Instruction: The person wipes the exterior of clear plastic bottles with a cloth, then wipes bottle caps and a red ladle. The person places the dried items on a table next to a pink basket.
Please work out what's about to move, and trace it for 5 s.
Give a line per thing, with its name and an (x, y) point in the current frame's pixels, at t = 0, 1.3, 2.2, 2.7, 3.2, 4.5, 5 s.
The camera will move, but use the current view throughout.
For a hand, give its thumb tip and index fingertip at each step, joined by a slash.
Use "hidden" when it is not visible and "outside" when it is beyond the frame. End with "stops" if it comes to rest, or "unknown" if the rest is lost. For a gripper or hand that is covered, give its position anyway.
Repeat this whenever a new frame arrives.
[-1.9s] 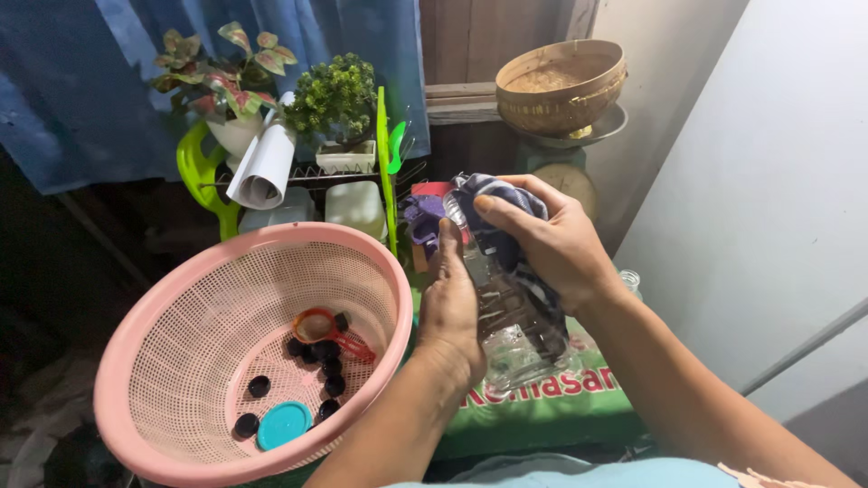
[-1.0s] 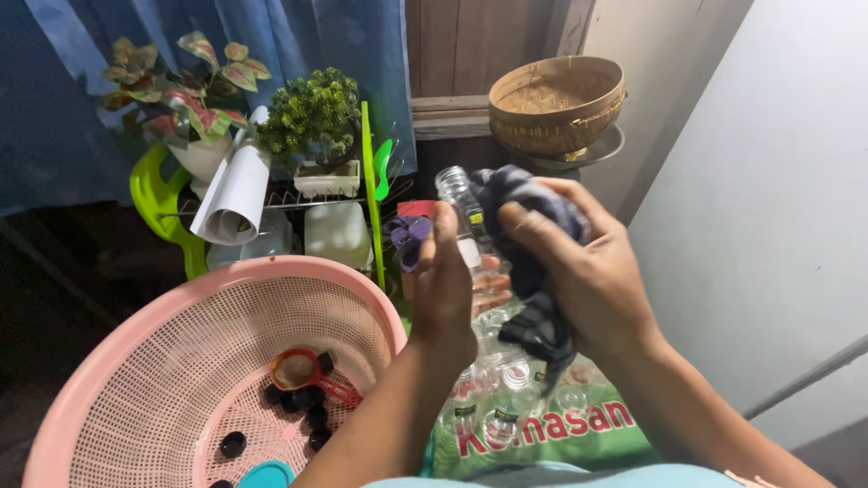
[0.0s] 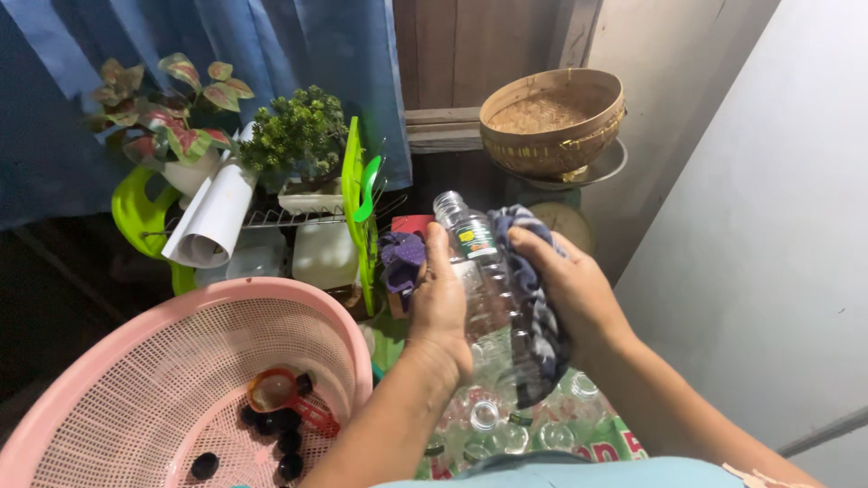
clear ribbed plastic bottle: (484, 291) (517, 337) (513, 343) (487, 325) (524, 350) (512, 357) (492, 325)
dark blue checked cloth: (534, 291) (556, 250) (527, 279) (536, 313) (536, 272) (530, 288) (530, 342)
left hand: (430, 224)/(481, 238) (471, 272)/(525, 311) (465, 264)/(515, 287) (447, 262)/(498, 283) (485, 265)/(539, 296) (477, 271)/(523, 302) (458, 268)/(488, 292)
right hand: (520, 234)/(501, 233) (567, 216)/(569, 214) (503, 287)/(517, 262) (518, 323)/(518, 299) (514, 267)/(524, 251) (510, 292)/(515, 272) (505, 363)/(516, 326)

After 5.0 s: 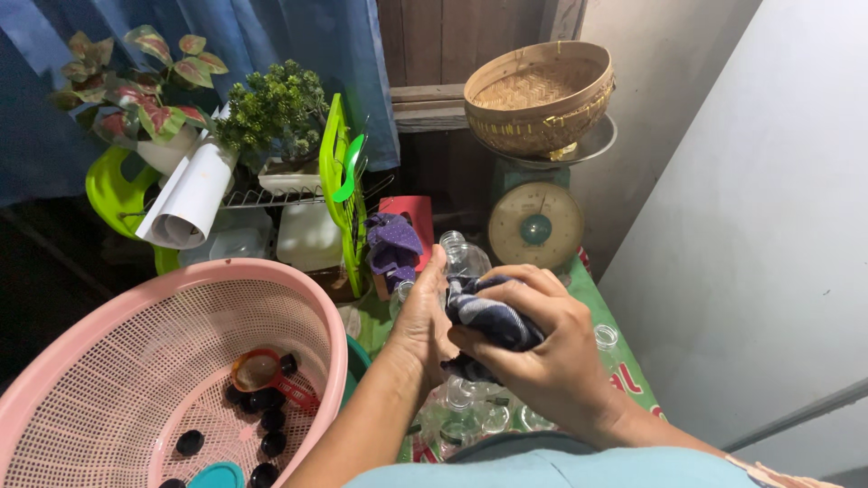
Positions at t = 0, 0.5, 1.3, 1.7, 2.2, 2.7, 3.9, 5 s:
clear ribbed plastic bottle: (465, 305) (492, 331) (472, 308) (492, 328) (474, 331) (481, 326) (467, 326) (443, 328)
dark blue checked cloth: (488, 320) (507, 244) (506, 271) (514, 247) (501, 284) (510, 290) (507, 318) (486, 322)
left hand: (430, 248)/(464, 272) (453, 253)/(503, 280) (444, 235)/(494, 265) (455, 257)/(498, 284) (443, 255)/(489, 271) (451, 241)/(503, 260) (438, 250)/(489, 271) (419, 256)/(457, 273)
right hand: (462, 341)/(476, 304) (482, 243)/(485, 237) (487, 282)/(497, 259) (492, 237)/(491, 231) (479, 302)/(490, 276) (492, 309)/(494, 276) (484, 326)/(485, 298) (458, 330)/(466, 308)

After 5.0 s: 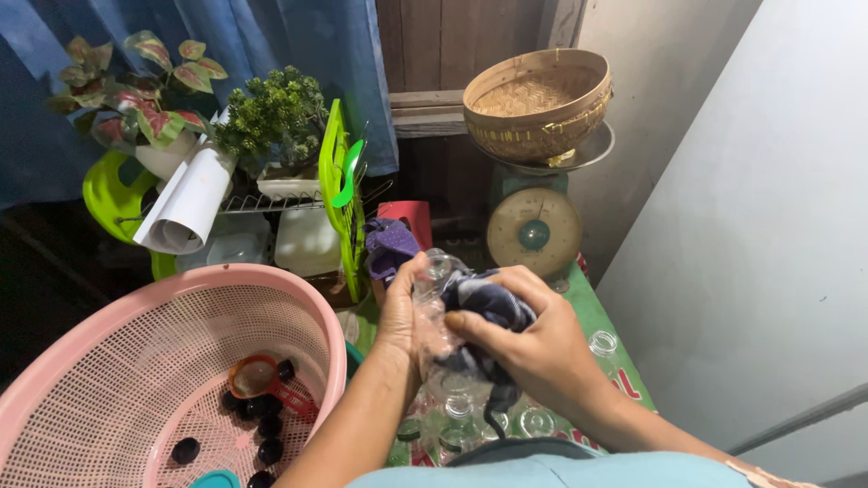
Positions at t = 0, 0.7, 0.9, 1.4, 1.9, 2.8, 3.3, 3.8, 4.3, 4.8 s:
clear ribbed plastic bottle: (442, 323) (475, 334) (478, 331) (444, 315) (456, 324) (443, 309) (478, 326) (452, 316) (442, 282) (433, 277)
dark blue checked cloth: (486, 316) (501, 256) (509, 258) (482, 301) (489, 277) (468, 310) (513, 258) (482, 297) (445, 313) (462, 299)
left hand: (420, 251)/(456, 268) (447, 257)/(480, 279) (443, 253)/(496, 283) (426, 249)/(457, 263) (435, 247)/(479, 264) (429, 266)/(456, 268) (447, 277)/(487, 284) (429, 255)/(465, 271) (399, 259)/(445, 257) (398, 248)/(443, 246)
right hand: (458, 324)/(466, 302) (477, 258)/(488, 247) (488, 246)/(487, 240) (451, 300)/(463, 284) (463, 286)/(474, 263) (448, 334)/(451, 300) (486, 252)/(496, 243) (458, 283)/(465, 279) (427, 343)/(438, 294) (440, 328)/(447, 280)

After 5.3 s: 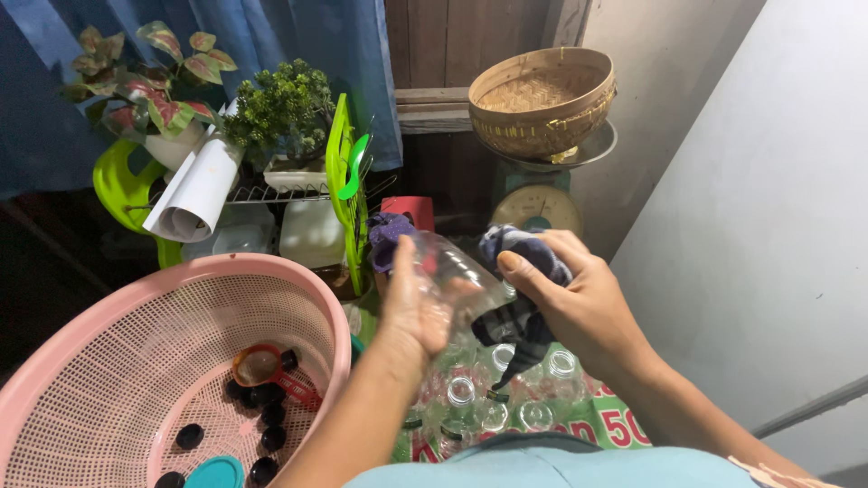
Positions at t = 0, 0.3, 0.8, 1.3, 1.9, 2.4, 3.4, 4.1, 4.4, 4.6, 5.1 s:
clear ribbed plastic bottle: (454, 278) (502, 322) (497, 324) (491, 317) (492, 322) (502, 312) (499, 307) (494, 309) (467, 302) (451, 288) (425, 259)
dark blue checked cloth: (522, 285) (527, 261) (535, 261) (525, 270) (542, 257) (550, 250) (535, 261) (521, 256) (500, 285) (488, 282) (472, 271)
left hand: (401, 235)/(450, 258) (470, 250)/(516, 282) (460, 256)/(523, 285) (520, 309)/(477, 283) (450, 252)/(526, 291) (549, 324)/(497, 282) (550, 346)/(484, 262) (478, 227)/(523, 258) (440, 236)/(472, 247) (424, 239)/(461, 247) (392, 234)/(430, 230)
right hand: (508, 263)/(503, 254) (500, 252)/(500, 237) (513, 234)/(504, 235) (491, 262)/(497, 254) (524, 224)/(507, 237) (521, 231)/(523, 223) (507, 246)/(509, 234) (536, 208)/(506, 219) (490, 246)/(470, 249) (465, 272)/(467, 247) (457, 306)/(458, 269)

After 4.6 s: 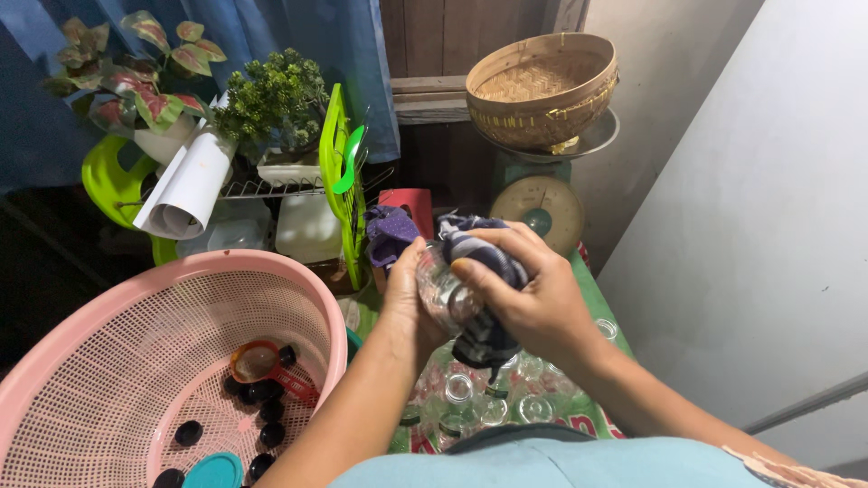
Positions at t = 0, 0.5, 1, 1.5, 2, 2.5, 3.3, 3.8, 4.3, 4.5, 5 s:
clear ribbed plastic bottle: (448, 285) (422, 255) (422, 262) (424, 261) (460, 303) (483, 306) (482, 306) (461, 292) (454, 281) (467, 273) (510, 267)
dark blue checked cloth: (484, 282) (467, 271) (468, 270) (471, 271) (498, 292) (500, 265) (504, 258) (501, 302) (504, 316) (514, 287) (550, 250)
left hand: (419, 235)/(458, 242) (388, 230)/(426, 225) (388, 234)/(433, 231) (390, 228)/(437, 230) (434, 227)/(466, 249) (445, 242)/(486, 259) (451, 235)/(493, 250) (423, 226)/(463, 239) (437, 222)/(461, 247) (457, 229)/(473, 237) (539, 279)/(511, 246)
right hand: (460, 272)/(463, 246) (452, 308)/(453, 270) (456, 311)/(454, 277) (459, 312)/(458, 278) (484, 246)/(463, 241) (491, 235)/(476, 236) (483, 236)/(473, 228) (487, 246)/(459, 260) (492, 264)/(479, 255) (491, 255)/(485, 238) (523, 204)/(520, 196)

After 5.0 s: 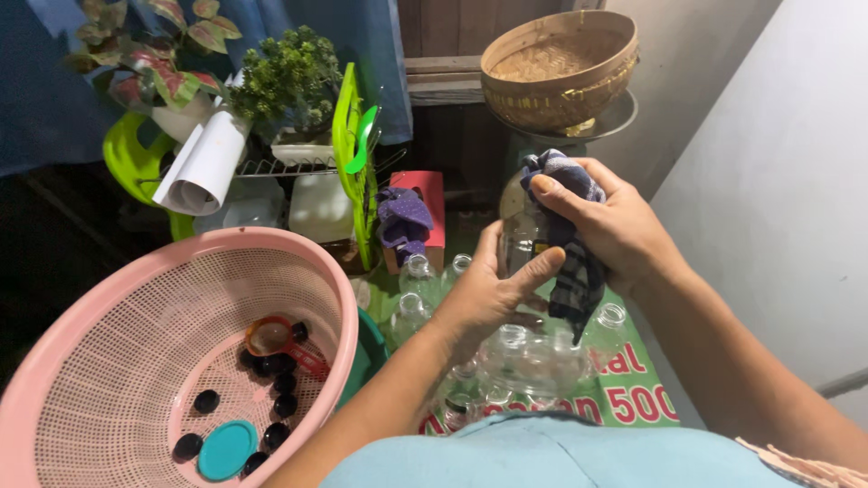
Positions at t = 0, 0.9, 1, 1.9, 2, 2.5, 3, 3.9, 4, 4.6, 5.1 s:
clear ribbed plastic bottle: (528, 247) (630, 215) (625, 217) (592, 262) (588, 264) (579, 275) (584, 274) hidden hidden (566, 276) (566, 276)
dark blue checked cloth: (570, 230) (694, 175) (688, 185) (616, 255) (609, 256) (604, 265) (617, 269) (595, 292) (575, 298) (458, 305) (311, 308)
left hand: (558, 258)/(528, 226) (544, 276)/(529, 236) (537, 291)/(525, 259) (530, 313)/(516, 285) (530, 313)/(517, 283) (528, 316)/(516, 290) (529, 315)/(518, 289) (508, 278)/(498, 261) (515, 284)/(496, 255) (426, 295)/(375, 241) (285, 303)/(241, 249)
right hand: (544, 182)/(540, 174) (664, 150)/(695, 138) (661, 160)/(688, 150) (601, 246)/(615, 228) (594, 250)/(606, 232) (585, 271)/(591, 255) (598, 271)/(601, 250) (585, 257)/(578, 250) (565, 268)/(557, 253) (441, 282)/(438, 233) (283, 289)/(294, 237)

